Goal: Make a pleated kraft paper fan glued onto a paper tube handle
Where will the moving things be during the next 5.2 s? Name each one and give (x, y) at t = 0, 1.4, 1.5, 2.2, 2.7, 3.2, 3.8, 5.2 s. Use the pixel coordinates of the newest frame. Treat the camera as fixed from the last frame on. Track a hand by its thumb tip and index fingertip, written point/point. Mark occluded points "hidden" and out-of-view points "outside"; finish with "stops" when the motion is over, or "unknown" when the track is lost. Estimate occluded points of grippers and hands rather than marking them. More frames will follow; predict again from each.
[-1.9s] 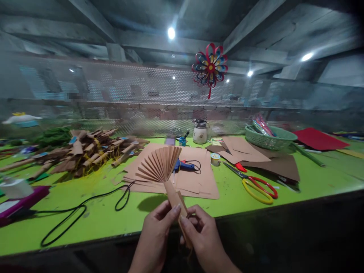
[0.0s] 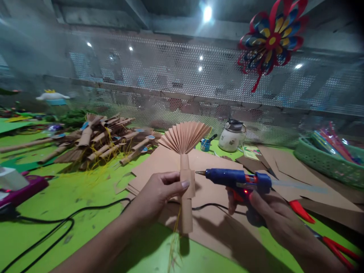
blue hot glue gun: (239, 183) (244, 187) (244, 186) (243, 186) (238, 186) (239, 183) (239, 183) (238, 192)
left hand: (189, 184)/(194, 176) (191, 188)/(196, 179) (191, 189)/(196, 179) (192, 190)/(198, 181) (193, 191)/(198, 182) (193, 192)/(200, 183) (194, 193)/(200, 184) (192, 188)/(199, 183)
right hand: (247, 196)/(236, 209) (250, 196)/(246, 218) (250, 196)/(245, 218) (249, 196)/(244, 217) (246, 196)/(241, 215) (247, 192)/(241, 210) (247, 193)/(241, 212) (247, 201)/(244, 221)

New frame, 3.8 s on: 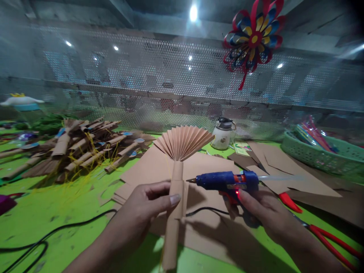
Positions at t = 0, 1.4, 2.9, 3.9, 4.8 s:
blue hot glue gun: (229, 184) (229, 193) (231, 202) (230, 205) (230, 191)
left hand: (183, 199)/(190, 188) (181, 195)/(188, 188) (181, 196)/(182, 194) (181, 195)/(179, 192) (181, 197)/(182, 195)
right hand: (237, 193)/(233, 213) (238, 203)/(236, 223) (243, 219)/(237, 223) (245, 220)/(236, 224) (239, 202)/(235, 217)

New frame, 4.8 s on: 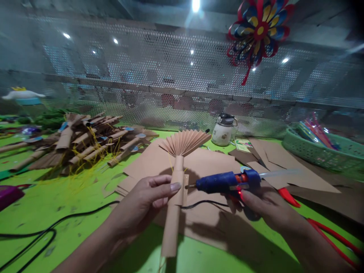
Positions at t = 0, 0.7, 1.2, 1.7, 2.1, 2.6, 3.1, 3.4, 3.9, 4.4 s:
pleated kraft paper fan with tube handle: (179, 166) (179, 165) (180, 165) (179, 165) (179, 165) (178, 165) (177, 162) (170, 159) (167, 163) (172, 165)
blue hot glue gun: (230, 184) (231, 177) (234, 179) (229, 181) (230, 180) (227, 182) (225, 174) (218, 162) (196, 149) (198, 155)
left hand: (183, 189)/(183, 187) (184, 191)/(190, 181) (183, 191)/(191, 180) (183, 190)/(190, 180) (183, 191)/(190, 182) (183, 189)/(189, 180) (183, 186)/(186, 180) (177, 182)/(178, 177) (176, 182)/(177, 177) (181, 184)/(181, 178)
right hand: (239, 195)/(234, 209) (240, 188)/(232, 201) (240, 190)/(237, 205) (238, 193)/(234, 204) (236, 192)/(235, 204) (235, 196)/(236, 207) (225, 184)/(226, 189) (218, 167)/(218, 163) (199, 157)/(202, 155) (194, 173)/(194, 177)

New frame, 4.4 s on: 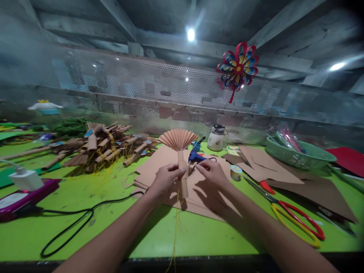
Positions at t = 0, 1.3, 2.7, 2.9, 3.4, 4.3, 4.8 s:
right hand: (197, 165)/(196, 170) (192, 178)/(193, 176) (196, 177)/(193, 177) (196, 177)/(193, 177) (195, 179)/(194, 177) (194, 179)/(191, 176) (200, 172)/(196, 175)

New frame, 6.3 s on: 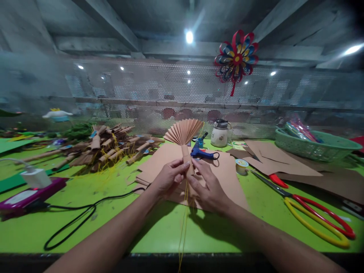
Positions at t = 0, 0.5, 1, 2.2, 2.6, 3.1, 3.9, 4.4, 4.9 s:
pleated kraft paper fan with tube handle: (185, 152) (185, 155) (185, 154) (180, 153) (181, 149) (181, 150) (174, 146) stops
left hand: (190, 165)/(194, 159) (190, 166)/(193, 161) (188, 164)/(191, 161) (188, 164)/(189, 161) (180, 154)/(187, 157) (182, 156)/(191, 156) (180, 155)/(184, 152) (183, 157)/(184, 155) (183, 157)/(184, 155)
right hand: (189, 177)/(189, 160) (187, 182)/(187, 163) (188, 182)/(187, 160) (189, 174)/(186, 176) (187, 180)/(187, 183) (191, 178)/(184, 172) (186, 188)/(181, 195) (187, 194)/(176, 197) (193, 173)/(194, 186)

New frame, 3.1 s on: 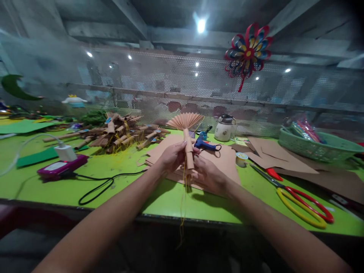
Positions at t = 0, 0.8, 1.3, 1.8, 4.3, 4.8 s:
pleated kraft paper fan with tube handle: (187, 137) (181, 133) (182, 136) (182, 135) (171, 146) (172, 142)
left hand: (187, 142)/(195, 143) (186, 141)/(189, 140) (188, 143)/(189, 143) (188, 144)/(190, 142) (170, 147)/(166, 153) (167, 142)/(163, 145)
right hand: (195, 160)/(189, 155) (190, 168)/(185, 174) (191, 172)/(182, 173) (197, 157)/(196, 168) (193, 169)/(199, 177) (201, 156)/(199, 160)

